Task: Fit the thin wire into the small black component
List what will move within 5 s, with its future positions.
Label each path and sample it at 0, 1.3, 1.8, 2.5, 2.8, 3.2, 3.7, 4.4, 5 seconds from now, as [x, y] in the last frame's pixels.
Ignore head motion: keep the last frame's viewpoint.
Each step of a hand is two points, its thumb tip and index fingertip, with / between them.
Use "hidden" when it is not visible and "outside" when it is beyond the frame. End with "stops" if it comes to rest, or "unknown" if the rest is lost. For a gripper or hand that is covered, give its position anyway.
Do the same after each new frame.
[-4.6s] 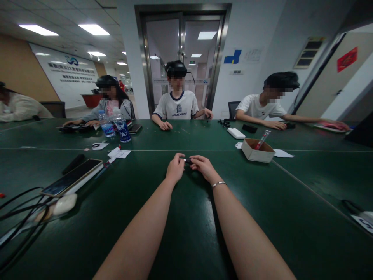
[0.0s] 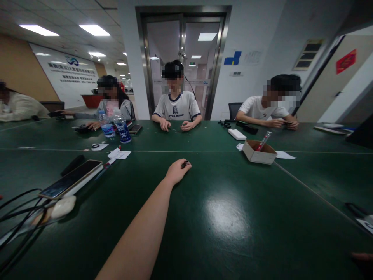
left hand: [191, 166]/[191, 166] [191, 166]/[188, 163] [187, 155]/[186, 157] [187, 161]/[186, 158] [188, 159]/[186, 160] [185, 157]/[184, 169] [184, 156]/[184, 169] [185, 159]/[187, 159] [185, 158]/[185, 162]

